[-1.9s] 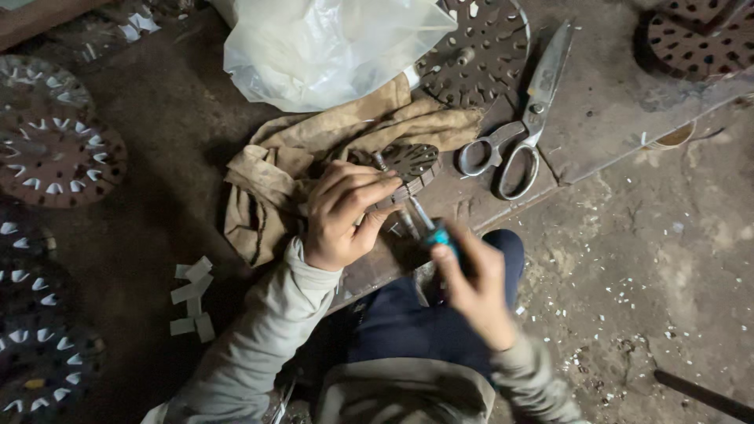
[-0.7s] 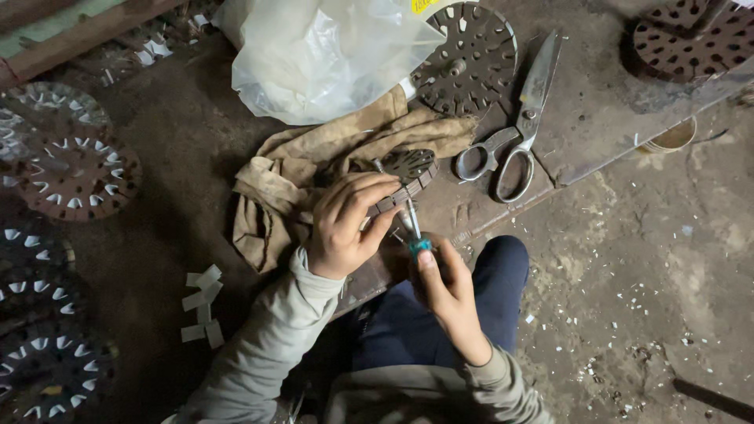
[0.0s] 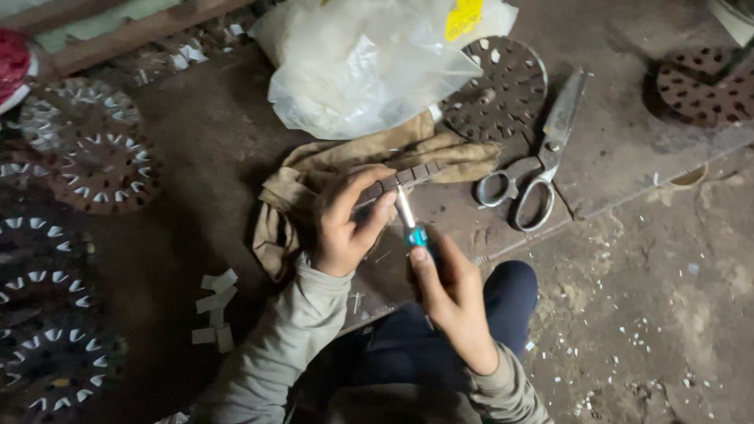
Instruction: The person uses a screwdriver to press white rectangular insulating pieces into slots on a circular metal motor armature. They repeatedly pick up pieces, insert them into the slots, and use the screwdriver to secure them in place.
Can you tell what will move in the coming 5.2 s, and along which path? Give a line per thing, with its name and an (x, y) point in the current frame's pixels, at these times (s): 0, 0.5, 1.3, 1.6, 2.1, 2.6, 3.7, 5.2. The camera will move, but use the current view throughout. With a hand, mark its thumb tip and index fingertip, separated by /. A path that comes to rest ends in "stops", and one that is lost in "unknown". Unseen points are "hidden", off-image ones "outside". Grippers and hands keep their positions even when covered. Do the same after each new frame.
teal-handled screwdriver: (416, 237) (410, 218) (408, 228) (426, 223) (454, 216) (502, 299) (505, 312) (421, 275)
slotted round metal armature with shaft: (398, 180) (383, 172) (389, 180) (387, 183) (387, 181) (444, 189) (431, 240) (407, 239)
left hand: (390, 193)/(384, 170) (376, 177)/(368, 158) (379, 183)/(374, 157) (383, 187)/(376, 164) (388, 184)/(377, 153) (445, 223)/(468, 173) (441, 212)/(431, 190) (408, 244)/(402, 223)
right hand: (417, 253)/(414, 231) (417, 224)/(413, 229) (402, 241)/(416, 217) (424, 243)/(431, 214) (461, 238)/(462, 202) (502, 306)/(496, 302) (496, 325)/(495, 320) (419, 290)/(414, 267)

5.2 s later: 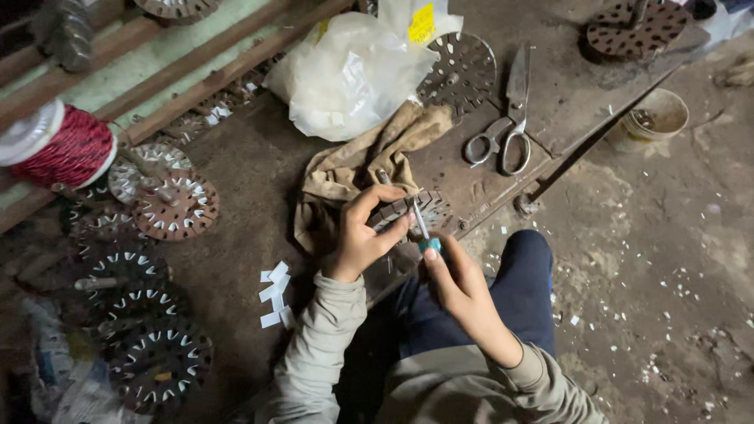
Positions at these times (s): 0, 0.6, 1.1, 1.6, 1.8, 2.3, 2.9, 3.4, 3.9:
teal-handled screwdriver: (429, 244) (431, 262) (425, 252) (424, 252) (426, 248) (418, 249) (427, 245) (422, 251) (430, 241)
right hand: (428, 256)/(422, 240) (423, 273)/(430, 248) (416, 262)/(425, 235) (415, 257)/(422, 234) (418, 251)/(428, 225) (414, 256)/(413, 240) (416, 249)/(420, 227) (422, 253)/(413, 238) (419, 249)/(423, 226)

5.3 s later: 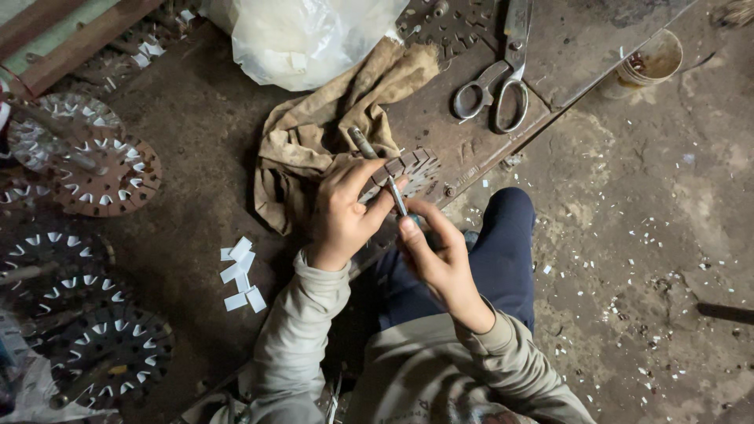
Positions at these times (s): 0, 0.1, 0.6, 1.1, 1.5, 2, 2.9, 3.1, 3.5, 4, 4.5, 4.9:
teal-handled screwdriver: (408, 221) (408, 221) (406, 223) (424, 214) (419, 218) (408, 224) (410, 219) (407, 224) (420, 217) (417, 216) (415, 216) (411, 217)
left hand: (398, 184)/(386, 164) (400, 183)/(388, 164) (405, 184)/(393, 165) (411, 183)/(402, 166) (409, 183)/(399, 166) (406, 185)/(395, 167) (403, 185)/(393, 165) (403, 184)/(392, 166) (403, 188)/(391, 170) (402, 190)/(392, 173) (402, 186)/(392, 168) (400, 186)/(390, 166)
right hand: (404, 226)/(399, 211) (406, 227)/(397, 210) (410, 225)/(392, 219) (415, 222)/(420, 200) (412, 222)/(414, 205) (413, 228)/(400, 219) (411, 219)/(402, 203) (417, 228)/(402, 218) (415, 222)/(417, 204) (414, 223)/(414, 205) (412, 222)/(411, 204) (412, 222)/(404, 210)

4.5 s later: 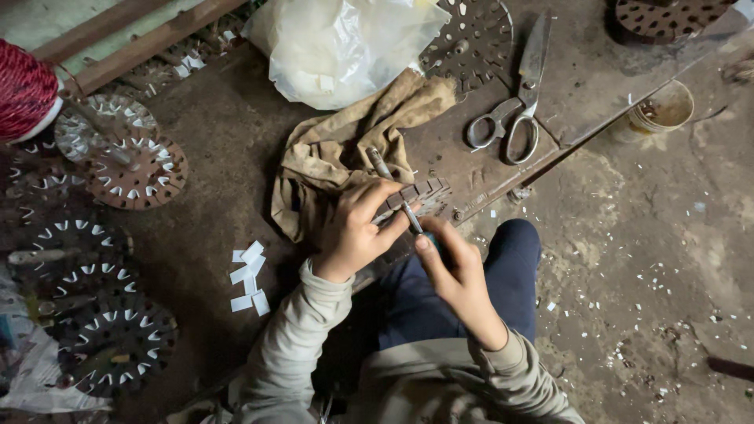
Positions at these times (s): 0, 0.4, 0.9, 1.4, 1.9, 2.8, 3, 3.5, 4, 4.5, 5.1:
right hand: (419, 242)/(418, 225) (419, 242)/(412, 231) (421, 241)/(412, 231) (424, 242)/(410, 239) (420, 242)/(419, 225) (416, 244)/(408, 228) (424, 251)/(416, 236) stops

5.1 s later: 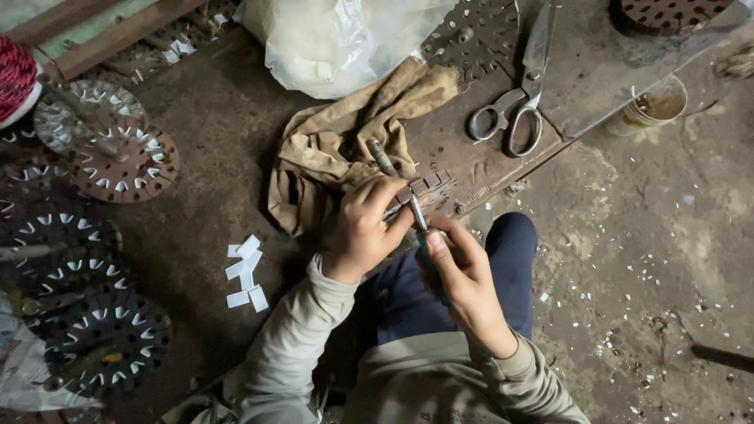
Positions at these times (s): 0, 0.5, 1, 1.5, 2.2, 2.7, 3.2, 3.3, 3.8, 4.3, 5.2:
teal-handled screwdriver: (426, 237) (424, 229) (443, 318) (474, 315) (480, 309) (466, 299) (467, 299) (466, 300) (468, 299) (468, 302) (446, 294)
slotted round metal armature with shaft: (405, 194) (408, 198) (396, 184) (402, 183) (391, 185) (412, 226) (397, 223) (389, 221) (382, 230) (382, 237) (377, 218)
left hand: (416, 203)/(407, 186) (412, 189)/(396, 175) (382, 166)/(377, 145) (375, 167)/(370, 153) (373, 169)/(362, 160) (410, 233)/(402, 216) (383, 232)/(376, 214) (377, 232)/(366, 210) (395, 239)/(373, 218) (396, 243)/(373, 223) (386, 219)/(366, 205)
right hand: (431, 236)/(420, 224) (429, 240)/(418, 223) (436, 329)/(432, 314) (475, 310)/(457, 306) (483, 302)/(466, 294) (469, 295)/(454, 288) (467, 293)/(452, 288) (470, 294)/(454, 289) (471, 293)/(455, 287) (470, 295)/(454, 290) (448, 303)/(438, 286)

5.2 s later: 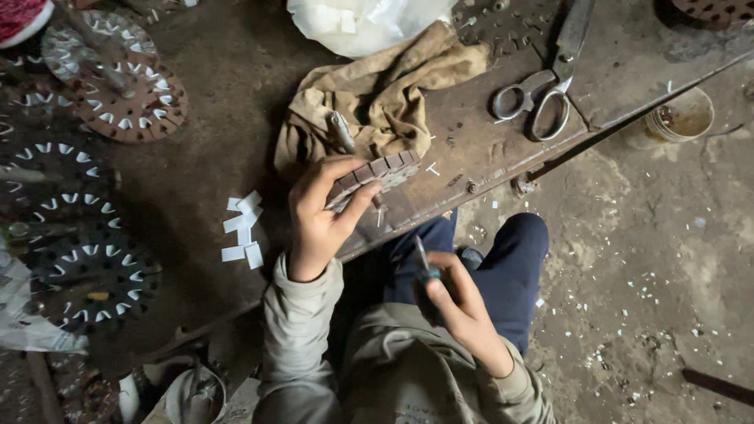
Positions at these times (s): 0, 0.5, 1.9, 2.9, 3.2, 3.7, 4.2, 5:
teal-handled screwdriver: (430, 274) (399, 224) (401, 226) (404, 229) (402, 228) stops
left hand: (378, 182)/(359, 163) (371, 185)/(360, 164) (374, 191)/(367, 170) (382, 199)/(375, 176) (379, 194)/(372, 175) stops
right hand: (431, 283)/(422, 265) (395, 229)/(393, 212) (395, 232)/(394, 213) (401, 233)/(397, 217) (402, 234)/(391, 223) (397, 233)/(393, 216) (397, 234)/(394, 216) (400, 228)/(389, 222)

